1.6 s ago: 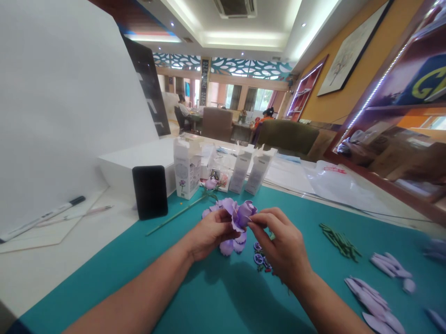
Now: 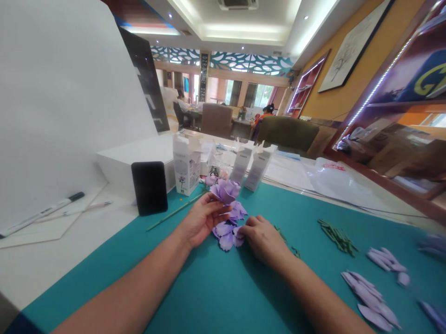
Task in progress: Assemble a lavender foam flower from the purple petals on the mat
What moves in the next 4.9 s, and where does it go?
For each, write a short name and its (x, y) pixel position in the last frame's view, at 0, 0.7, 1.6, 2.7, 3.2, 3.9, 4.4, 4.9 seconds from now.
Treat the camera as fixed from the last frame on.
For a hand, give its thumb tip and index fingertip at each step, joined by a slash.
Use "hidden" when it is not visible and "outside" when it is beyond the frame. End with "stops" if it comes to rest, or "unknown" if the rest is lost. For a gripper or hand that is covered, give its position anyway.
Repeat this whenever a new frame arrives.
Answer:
lavender flower head: (225, 191) (226, 195) (232, 199) (233, 200) (235, 200) (235, 202) (236, 204) (242, 216)
purple petal: (238, 240) (250, 219) (242, 219) (241, 217) (242, 217) (242, 215) (241, 221) (249, 245)
left hand: (227, 204)/(222, 199) (230, 206)/(226, 199) (235, 210)/(227, 203) (235, 210)/(227, 204) (237, 212)/(230, 204) (237, 212)/(230, 204) (238, 212)/(234, 206) (245, 224)/(239, 219)
right hand: (247, 232)/(240, 237) (253, 222)/(249, 219) (253, 224)/(249, 230) (250, 222)/(249, 232) (251, 222)/(250, 233) (247, 224)/(245, 233) (241, 232)/(243, 230) (264, 216)/(250, 208)

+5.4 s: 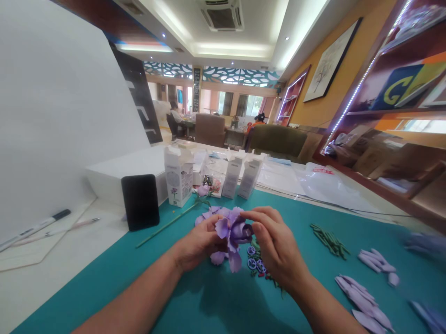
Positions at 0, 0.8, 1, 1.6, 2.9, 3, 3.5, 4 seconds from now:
lavender flower head: (233, 229) (219, 210) (220, 211) (221, 215) (223, 215) stops
purple petal: (235, 261) (218, 229) (219, 230) (224, 236) (224, 238) stops
purple petal: hidden (227, 245) (228, 246) (248, 224) (235, 224) stops
left hand: (235, 237)/(231, 227) (218, 215)/(217, 210) (218, 216)/(218, 211) (222, 221)/(220, 214) stops
right hand: (255, 224)/(241, 215) (230, 250)/(232, 255) (231, 246)/(233, 254) (249, 227)/(246, 228) (244, 230)/(238, 230) (244, 230)/(238, 230) (243, 230)/(236, 231) (243, 231)/(235, 233)

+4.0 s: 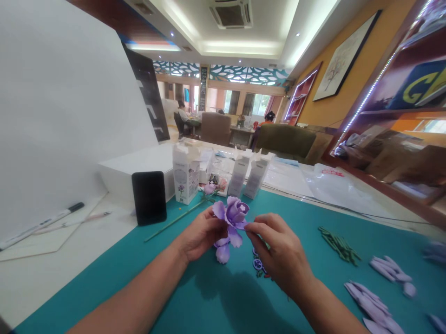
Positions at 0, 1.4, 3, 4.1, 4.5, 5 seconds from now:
lavender flower head: (233, 214) (236, 217) (238, 213) (199, 183) (199, 184) (201, 187)
pile of purple petals: (222, 245) (222, 245) (222, 245) (217, 227) (215, 233) (216, 254)
left hand: (232, 221)/(225, 214) (237, 223)/(231, 220) (240, 226)/(229, 217) (199, 192)/(194, 191) stops
right hand: (251, 230)/(243, 232) (251, 231)/(243, 234) (252, 231)/(245, 228) (221, 212)/(222, 202) (215, 222)/(216, 213) (203, 227)/(201, 218)

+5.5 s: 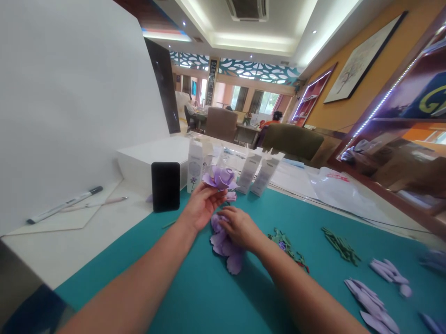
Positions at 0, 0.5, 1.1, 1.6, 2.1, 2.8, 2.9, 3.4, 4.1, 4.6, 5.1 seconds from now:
lavender flower head: (221, 179) (227, 184) (234, 189) (237, 191) (238, 193) (242, 197) (244, 199) stops
purple petal: hidden hidden hidden hidden (240, 239) (255, 220) stops
pile of purple petals: (226, 244) (232, 237) (232, 233) (230, 235) (230, 235) (234, 238) stops
left hand: (220, 188)/(216, 184) (226, 191)/(224, 188) (233, 197)/(229, 193) (234, 200)/(232, 196) (234, 200)/(232, 196) (240, 205)/(237, 203) (242, 206)/(239, 205) (243, 205)/(240, 203) (246, 210)/(240, 204) stops
right hand: (220, 220)/(215, 217) (248, 260)/(239, 263) (236, 255)/(235, 263) (242, 245)/(240, 249) (231, 247)/(239, 247) (262, 222)/(257, 223) (264, 221)/(260, 223) (264, 223)/(263, 231) stops

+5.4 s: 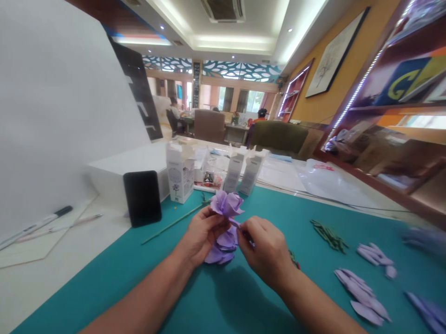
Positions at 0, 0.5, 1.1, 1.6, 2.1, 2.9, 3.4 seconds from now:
lavender flower head: (227, 204) (226, 203) (224, 202) (225, 205) (213, 195) (207, 193) (208, 193)
purple petal: (234, 223) (234, 216) (235, 216) (229, 221) (221, 212) (216, 209) (217, 210)
pile of purple petals: (222, 247) (222, 247) (222, 247) (222, 247) (222, 247) (219, 238) (219, 237)
right hand: (242, 227)/(243, 241) (235, 225)/(240, 232) (237, 224)/(237, 231) (235, 231)/(234, 233) (243, 222)/(247, 231) (205, 265)/(196, 246) (208, 259)/(205, 258)

